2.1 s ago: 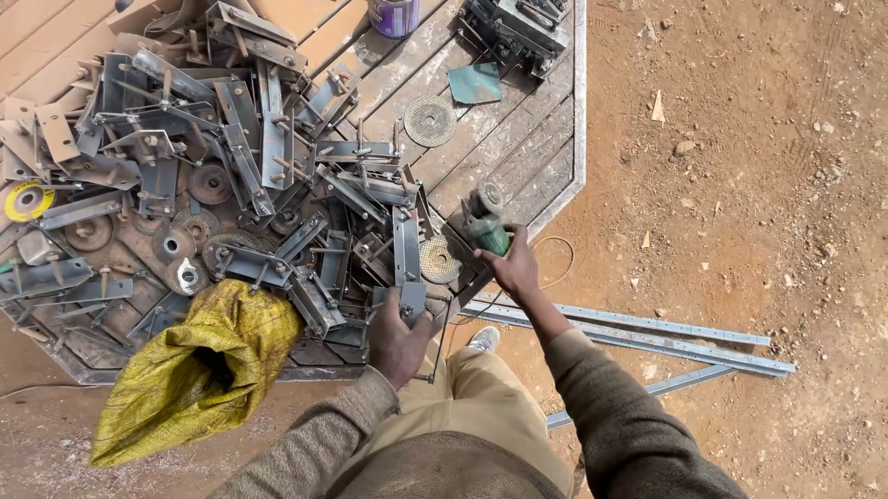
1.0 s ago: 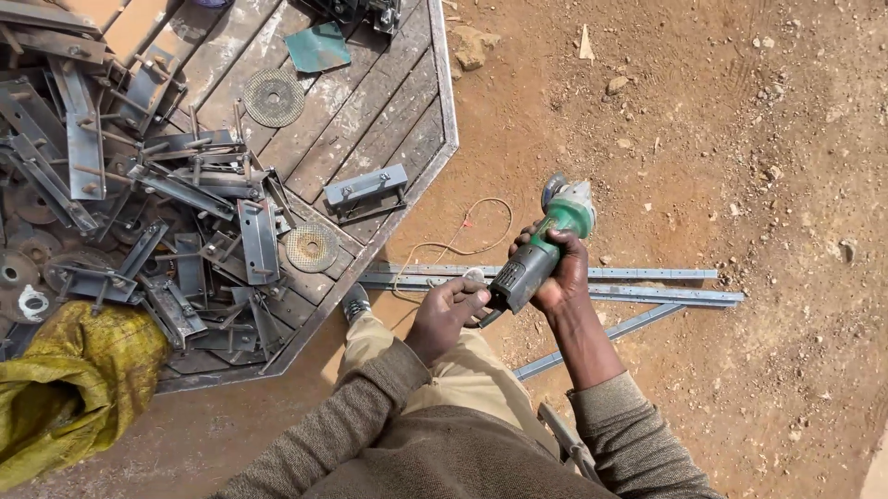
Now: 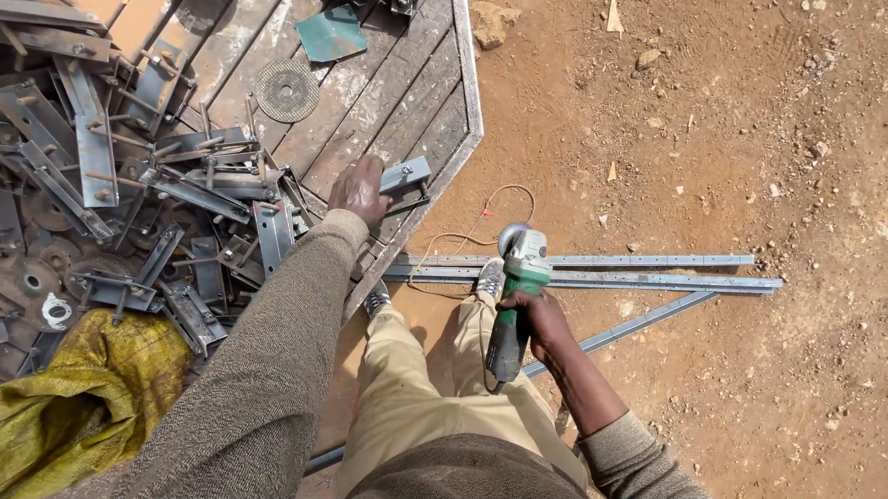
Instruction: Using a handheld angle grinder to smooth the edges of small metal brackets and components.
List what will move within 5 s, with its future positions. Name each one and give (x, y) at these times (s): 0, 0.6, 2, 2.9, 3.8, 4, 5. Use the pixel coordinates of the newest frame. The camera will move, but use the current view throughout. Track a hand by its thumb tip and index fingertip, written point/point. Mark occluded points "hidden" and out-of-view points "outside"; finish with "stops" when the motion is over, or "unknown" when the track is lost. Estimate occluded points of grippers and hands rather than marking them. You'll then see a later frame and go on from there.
green angle grinder: (515, 302) (488, 272) (471, 259) (478, 266) (479, 267) (472, 262) (487, 281)
steel bracket with two bolts: (393, 186) (411, 203) (411, 192) (412, 191) (414, 160) stops
left hand: (385, 198)/(380, 169) (403, 224)/(399, 191) (406, 225)/(394, 188) (411, 218)/(396, 184) (438, 183)/(406, 178) (417, 157)/(402, 176) (433, 178)/(402, 173)
right hand: (505, 300)/(513, 293) (471, 268)/(481, 261) (458, 257)/(467, 247) (465, 262)/(476, 257) (465, 267)/(477, 256) (459, 261)/(471, 252) (473, 277)/(478, 270)

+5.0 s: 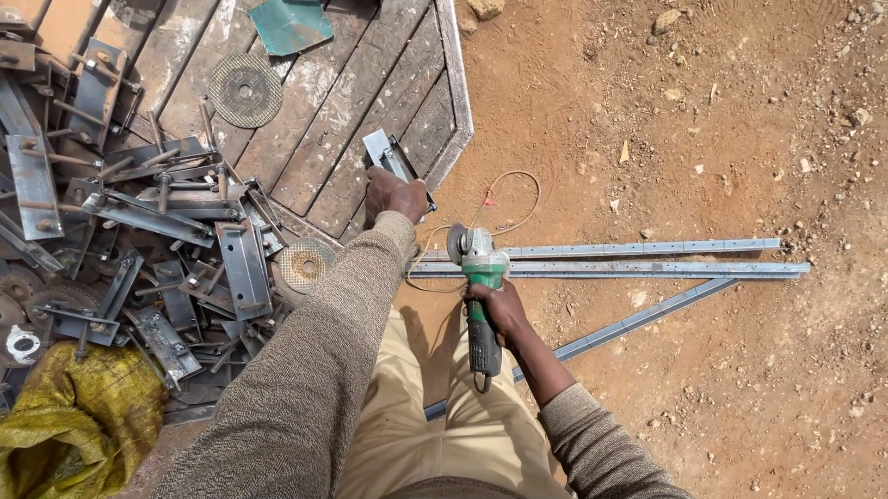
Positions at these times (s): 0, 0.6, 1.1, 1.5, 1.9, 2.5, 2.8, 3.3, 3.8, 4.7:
green angle grinder: (483, 298) (505, 306) (495, 302) (495, 302) (503, 301) (497, 301) (494, 299) (492, 298) (468, 287) (464, 285)
steel bracket with two bolts: (395, 168) (379, 219) (392, 174) (387, 179) (395, 182) (394, 185) (397, 187) (389, 186) (394, 185) (396, 181)
left hand: (418, 187)/(384, 181) (362, 197)/(370, 214) (387, 164)/(356, 177) (381, 180)/(360, 183) (382, 165)/(369, 165) (392, 128)/(380, 150) (373, 130)/(381, 146) (385, 129)/(371, 153) (381, 139)/(379, 156) (377, 137)/(377, 154)
right hand: (467, 296)/(473, 285) (491, 305)/(497, 297) (480, 301)/(488, 293) (480, 304)/(487, 295) (489, 301)/(496, 295) (483, 299)/(492, 292) (480, 299)/(490, 289) (478, 297)/(488, 286) (445, 287)/(460, 275) (441, 290)/(464, 274)

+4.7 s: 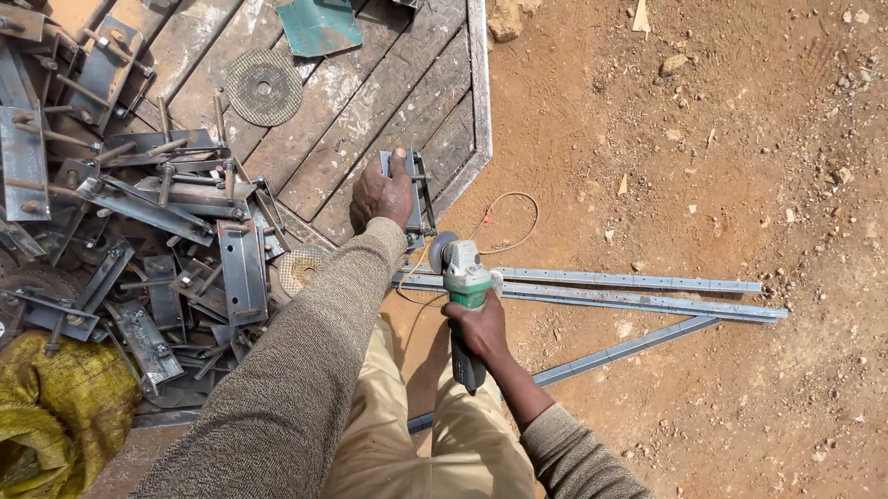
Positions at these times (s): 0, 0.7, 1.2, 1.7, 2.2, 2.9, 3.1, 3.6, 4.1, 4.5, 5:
green angle grinder: (466, 308) (452, 310) (452, 308) (453, 304) (475, 309) (479, 314) (483, 322) (491, 324) (487, 330) (495, 333) (498, 331)
steel bracket with two bolts: (409, 197) (407, 194) (406, 193) (405, 194) (412, 220) (414, 222) (412, 215) (402, 217) (418, 243) (425, 248) (416, 228)
left hand: (396, 151)/(392, 167) (385, 152)/(384, 169) (385, 150)/(384, 167) (386, 152)/(384, 167) (430, 197)/(420, 192) (442, 196)/(424, 196) (433, 213)/(410, 176) (436, 235)/(387, 204) (443, 255)/(438, 245) (405, 262)/(435, 246) (416, 232)/(426, 222)
right hand: (443, 312)/(466, 297) (444, 303)/(451, 298) (442, 300)/(450, 296) (442, 296)/(450, 292) (459, 309)/(475, 297) (459, 313)/(478, 302) (467, 324)/(484, 312) (475, 323)/(491, 314) (469, 328)/(486, 317) (480, 328)/(494, 321) (486, 327)/(499, 318)

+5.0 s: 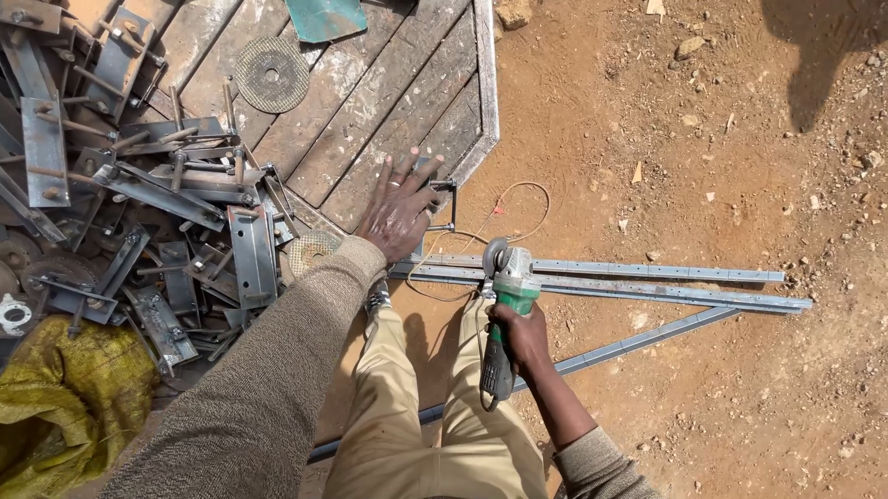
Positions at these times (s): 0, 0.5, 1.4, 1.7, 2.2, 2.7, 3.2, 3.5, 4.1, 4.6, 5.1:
green angle grinder: (508, 316) (482, 296) (470, 283) (464, 272) (467, 274) (476, 272) (464, 275) (465, 282) (488, 282) (487, 250) (502, 335)
steel bracket with two bolts: (425, 212) (418, 186) (418, 179) (418, 178) (417, 179) (416, 179) (415, 181) (415, 180) (414, 188) stops
left hand: (424, 216)/(434, 206) (422, 197)/(431, 151) (425, 187)/(429, 146) (426, 186)/(430, 147) (427, 184)/(430, 147) (426, 183)/(428, 148) (427, 183)/(427, 148) (424, 182)/(428, 150) (423, 198)/(432, 160) (420, 187)/(431, 150) (401, 232)/(437, 208)
right hand: (496, 311)/(509, 303) (473, 298)/(486, 286) (455, 280)/(472, 276) (442, 273)/(461, 267) (445, 272)/(463, 266) (451, 271)/(471, 264) (444, 271)/(459, 265) (444, 276)/(460, 271) (467, 283)/(490, 271) (460, 253)/(487, 236) (487, 334)/(504, 324)

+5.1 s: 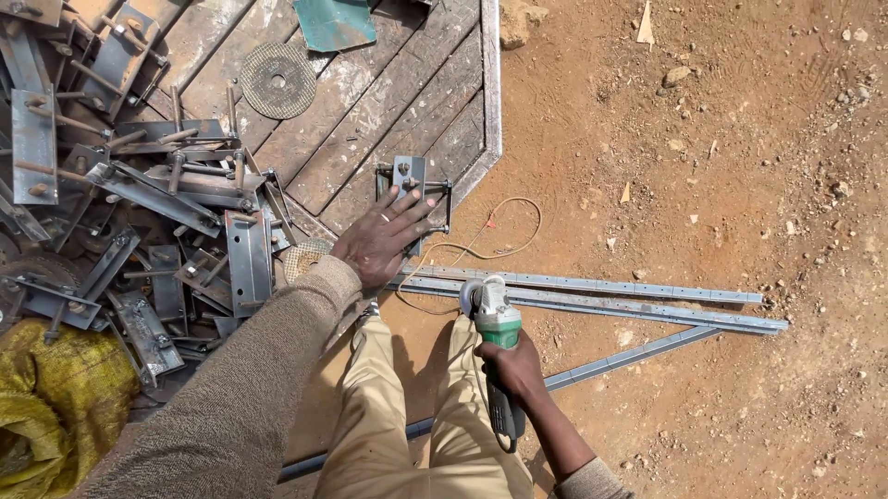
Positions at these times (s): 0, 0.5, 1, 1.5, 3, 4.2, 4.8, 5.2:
green angle grinder: (499, 351) (508, 343) (504, 323) (485, 284) (496, 304) (486, 292) (490, 307) (488, 323)
steel bracket with two bolts: (412, 202) (422, 219) (401, 200) (409, 202) (401, 202) (406, 207) (408, 206) (395, 216)
left hand: (402, 245)/(440, 223) (408, 248)/(436, 213) (422, 193)/(399, 186) (426, 195)/(405, 187) (423, 194)/(400, 190) (426, 199)/(403, 193) (430, 187)/(409, 194) (404, 185)/(374, 191)
right hand: (485, 350)/(500, 339) (488, 340)/(501, 330) (486, 320)/(502, 309) (462, 293)/(487, 273) (477, 305)/(493, 293) (472, 293)/(472, 284) (473, 312)/(487, 293) (470, 334)/(486, 313)

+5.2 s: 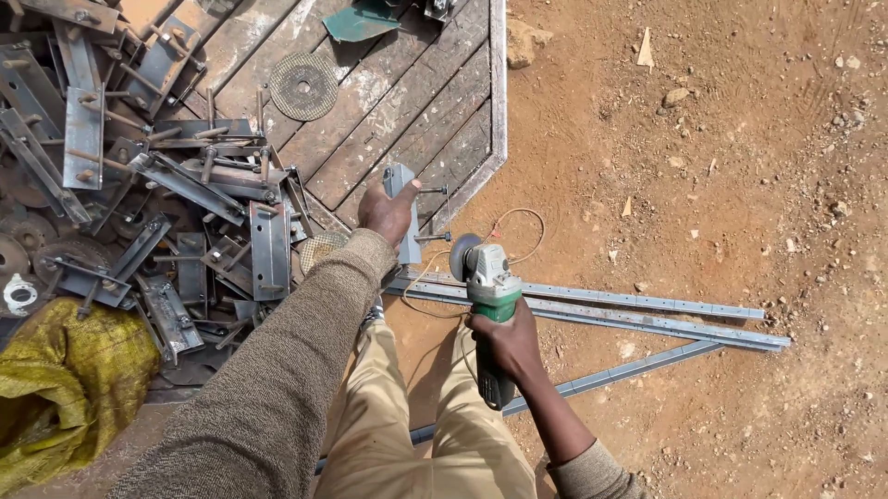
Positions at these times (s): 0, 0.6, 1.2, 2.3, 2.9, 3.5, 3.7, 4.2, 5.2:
green angle grinder: (493, 313) (493, 308) (478, 292) (474, 290) (468, 285) (469, 289) (467, 290) (469, 287) (475, 301)
right hand: (475, 322)/(491, 305) (470, 312)/(495, 295) (460, 300)/(486, 282) (452, 298)/(476, 281) (447, 293)/(469, 281) (448, 296)/(472, 282) (448, 299)/(472, 281) (447, 297)/(472, 280) (454, 310)/(475, 293)

